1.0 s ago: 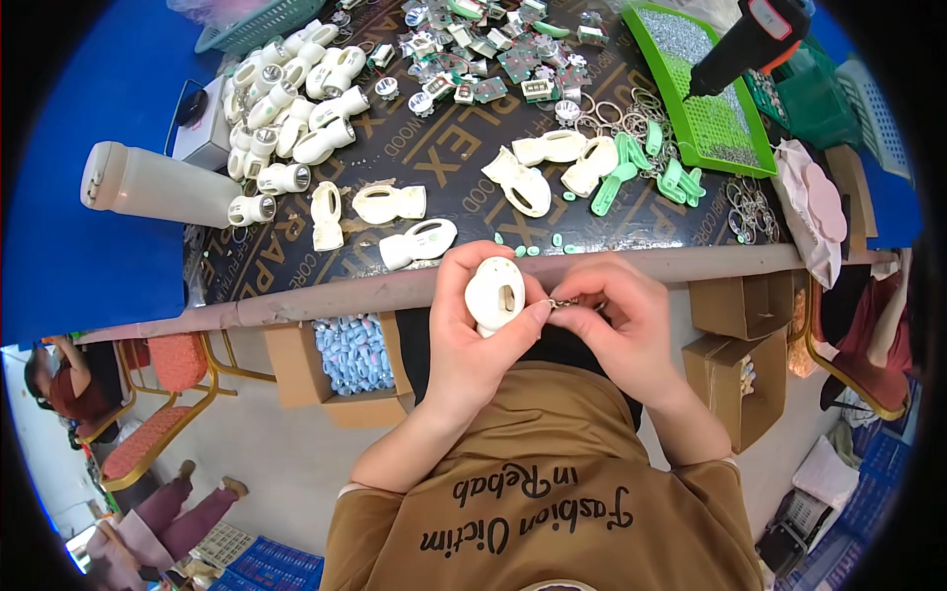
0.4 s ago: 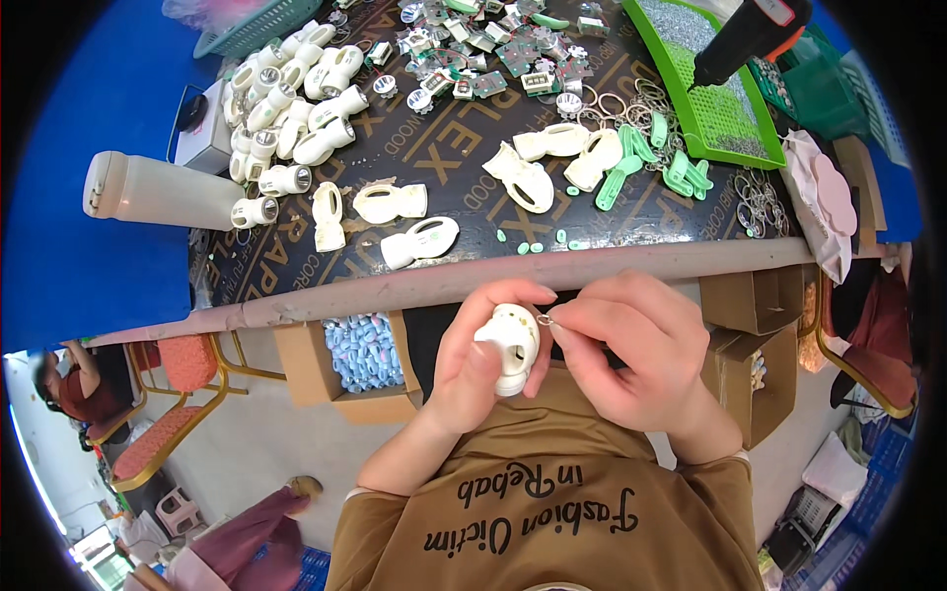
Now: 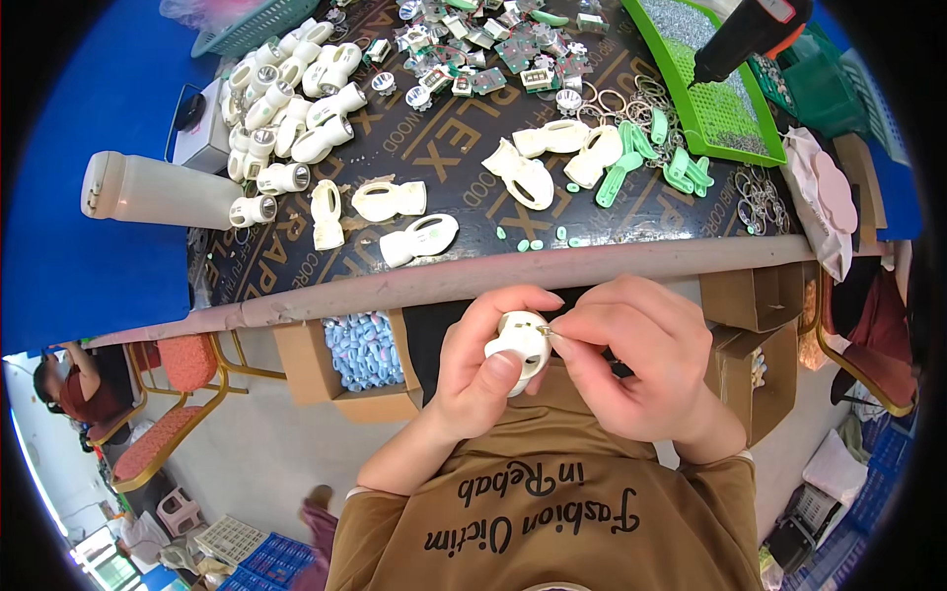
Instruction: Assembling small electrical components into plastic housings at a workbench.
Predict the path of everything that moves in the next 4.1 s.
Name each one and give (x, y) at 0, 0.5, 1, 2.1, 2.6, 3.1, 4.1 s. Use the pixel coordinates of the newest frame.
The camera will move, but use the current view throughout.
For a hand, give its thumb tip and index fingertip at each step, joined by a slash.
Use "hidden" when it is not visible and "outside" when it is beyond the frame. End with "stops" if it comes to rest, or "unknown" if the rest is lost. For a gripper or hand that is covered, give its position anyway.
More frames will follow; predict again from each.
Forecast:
white plastic mini flashlight: (519, 349) (521, 356) (524, 346) (541, 323) (551, 333) (548, 294) (531, 327)
metal keyring with chain: (549, 331) (570, 328) (558, 339) hidden hidden (580, 369) hidden
left hand: (505, 358)/(546, 300) (489, 351)/(553, 310) (527, 364)/(524, 308) (552, 354)/(526, 290) (547, 351)/(534, 307) (517, 329)/(516, 252) (518, 331)/(511, 311)
right hand: (569, 339)/(574, 329) (586, 338)/(589, 336) (579, 344)/(584, 342) (556, 333)/(554, 287) (557, 352)/(558, 299) (594, 271)/(534, 316) (537, 345)/(538, 291)

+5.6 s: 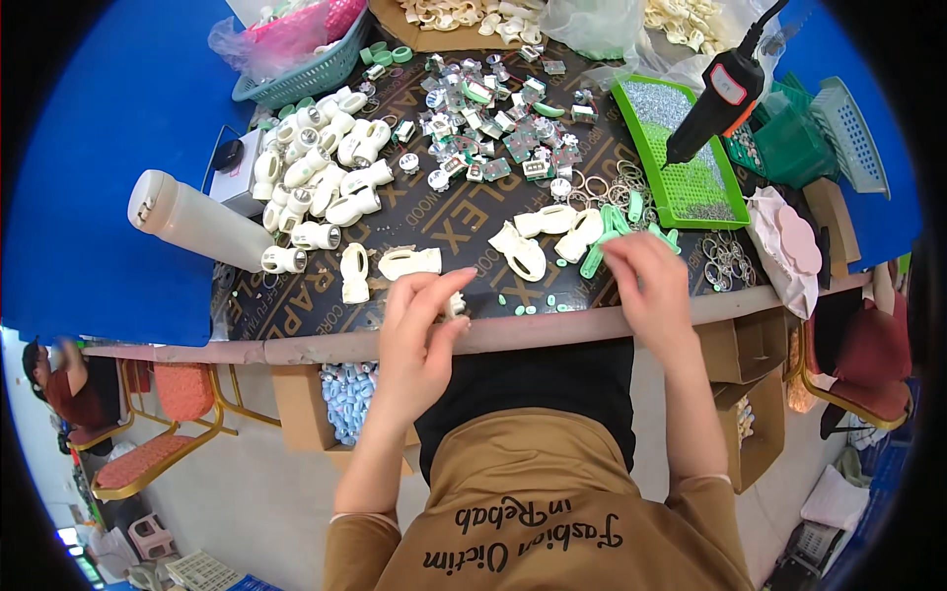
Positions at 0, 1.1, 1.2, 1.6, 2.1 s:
white plastic housing half: (453, 304) (489, 314) (480, 313) stops
right hand: (616, 258)/(612, 249) (570, 115)/(571, 112) (569, 126)/(572, 121) (556, 138)/(562, 124) (534, 142)/(554, 136)

